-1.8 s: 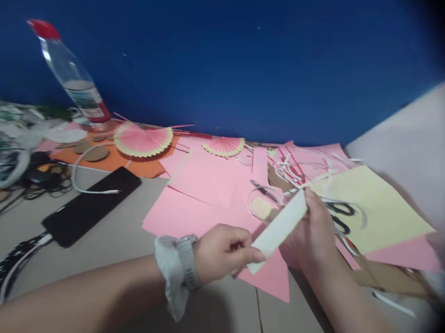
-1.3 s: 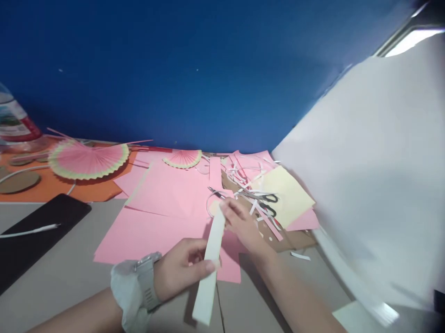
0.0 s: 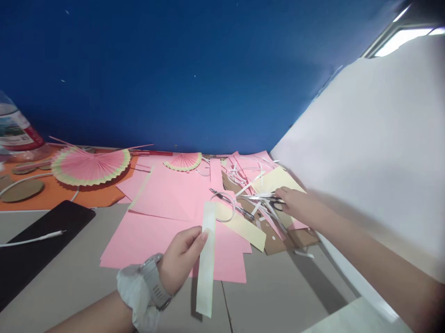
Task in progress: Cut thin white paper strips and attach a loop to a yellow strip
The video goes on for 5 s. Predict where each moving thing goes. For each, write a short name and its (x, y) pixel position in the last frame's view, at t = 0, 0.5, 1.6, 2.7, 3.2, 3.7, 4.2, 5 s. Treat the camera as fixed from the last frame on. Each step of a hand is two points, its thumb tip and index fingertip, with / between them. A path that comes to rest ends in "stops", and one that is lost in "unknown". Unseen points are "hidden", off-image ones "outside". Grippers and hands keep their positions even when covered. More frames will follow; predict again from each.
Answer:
pale yellow strip with glossy white tape: (207, 259) (207, 257) (195, 223) (194, 219) (189, 216) (197, 224) (194, 226) (195, 222)
black-handled scissors: (264, 199) hidden (230, 195) (230, 199) (254, 191) (232, 201) (255, 176) (221, 203)
thin white paper scrap: hidden hidden (216, 192) (201, 200) (194, 205) (205, 208) (202, 219) (206, 226)
left hand: (208, 230)/(203, 248) (208, 230)/(202, 248) (190, 202)/(206, 197) (193, 205)/(204, 201) (187, 201)/(195, 199) (197, 211)/(205, 208) (194, 206)/(205, 203) (195, 206)/(204, 199)

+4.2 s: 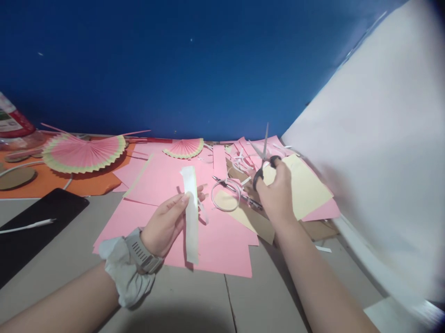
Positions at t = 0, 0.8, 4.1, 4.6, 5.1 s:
pale yellow strip with glossy white tape: (191, 215) (193, 210) (185, 210) stops
black-handled scissors: (264, 159) (223, 189) (223, 194) (223, 194) (227, 190)
thin white paper scrap: (201, 207) (206, 216) hidden hidden hidden
left hand: (191, 193)/(204, 190) (192, 192)/(204, 186) (185, 189)/(194, 201) (184, 190)/(193, 200) unknown
right hand: (253, 170)/(267, 160) (204, 204)/(216, 203) unknown

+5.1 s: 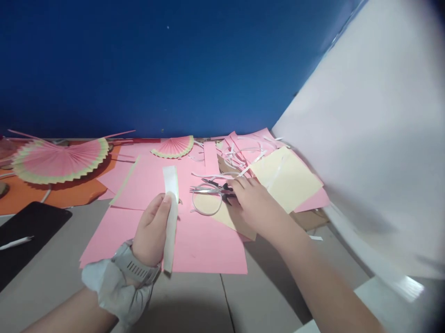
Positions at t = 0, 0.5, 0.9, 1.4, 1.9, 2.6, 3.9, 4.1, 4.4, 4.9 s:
pale yellow strip with glossy white tape: (176, 215) (179, 213) (185, 215) (195, 198) (157, 184) (161, 187) (183, 183) (156, 198) (145, 240) (107, 250)
black-handled scissors: (218, 190) (228, 178) (205, 198) (220, 195) (190, 220) (192, 221) (214, 209) (217, 204) (217, 208) (183, 225)
right hand: (227, 200)/(221, 191) (240, 186)/(241, 179) (196, 225)/(206, 215) (204, 217)/(213, 208) (209, 236)/(192, 251) (204, 260)/(202, 258) (202, 236)/(208, 227) (204, 233)/(211, 225) (206, 235)/(210, 229) (204, 251)/(194, 261)

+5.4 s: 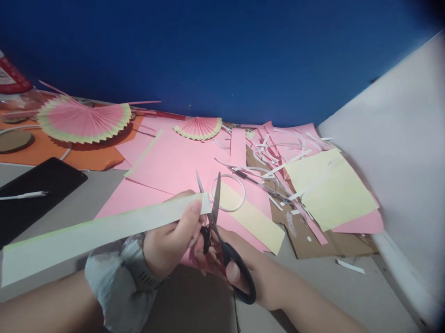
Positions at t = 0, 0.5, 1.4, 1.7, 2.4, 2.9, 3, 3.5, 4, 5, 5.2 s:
pale yellow strip with glossy white tape: (111, 229) (113, 232) (115, 236) (114, 238) (110, 241) (111, 242) (111, 243) (111, 242) (109, 248) (110, 246) (111, 241)
black-handled scissors: (212, 222) (211, 223) (214, 215) (214, 216) (214, 221) (214, 217) (213, 218) (213, 214) (211, 215) (210, 212) (210, 210)
right hand: (229, 267)/(209, 261) (227, 266)/(209, 259) (207, 260)/(213, 254) (210, 247)/(210, 253) (210, 277)/(210, 258) (206, 268)/(216, 254) (205, 267)/(215, 254) (208, 256)/(213, 254) (208, 250)/(211, 253) (211, 246)/(216, 254) (209, 246)/(215, 254)

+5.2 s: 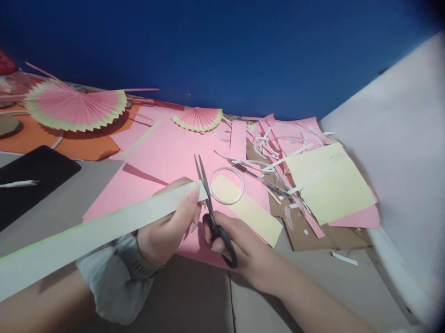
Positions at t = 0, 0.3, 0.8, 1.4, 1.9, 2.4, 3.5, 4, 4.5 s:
pale yellow strip with glossy white tape: (104, 230) (104, 233) (107, 230) (107, 231) (106, 231) (104, 230) (116, 225) (110, 225) (144, 233)
black-handled scissors: (209, 202) (208, 203) (212, 208) (212, 207) (212, 207) (212, 205) (245, 198) (241, 199) (230, 187)
left hand: (197, 188)/(194, 218) (196, 187)/(193, 218) (202, 190)/(199, 222) (205, 192)/(202, 223) (208, 193)/(203, 224) (205, 190)/(201, 222) (211, 197)/(207, 225) (203, 191)/(208, 212) unknown
right hand: (206, 238)/(213, 245) (206, 238)/(214, 246) (214, 244)/(210, 246) (218, 241)/(209, 243) (216, 240)/(209, 242) (210, 233)/(209, 242) (301, 220)/(240, 256) (238, 236)/(243, 214) (243, 201)/(247, 181)

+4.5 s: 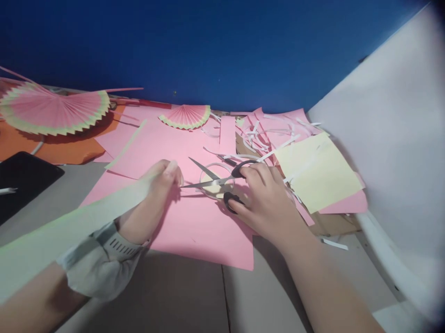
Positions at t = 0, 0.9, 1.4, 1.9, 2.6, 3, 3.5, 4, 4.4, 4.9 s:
pale yellow strip with glossy white tape: (128, 234) (174, 242) (79, 219) (99, 244) (151, 175) (182, 164) (185, 166) (166, 155) (158, 155) (160, 159)
black-handled scissors: (220, 183) (216, 187) (254, 177) (231, 200) (251, 185) (246, 189) (244, 191) (216, 197) (209, 219) (207, 216)
right hand: (233, 196)/(236, 175) (229, 198)/(233, 179) (227, 198)/(230, 194) (202, 231)/(212, 225) (218, 207)/(221, 201) (214, 213)/(220, 207) (212, 214)/(219, 208) (227, 222)/(207, 235) (230, 256)/(196, 257) (228, 256)/(200, 256)

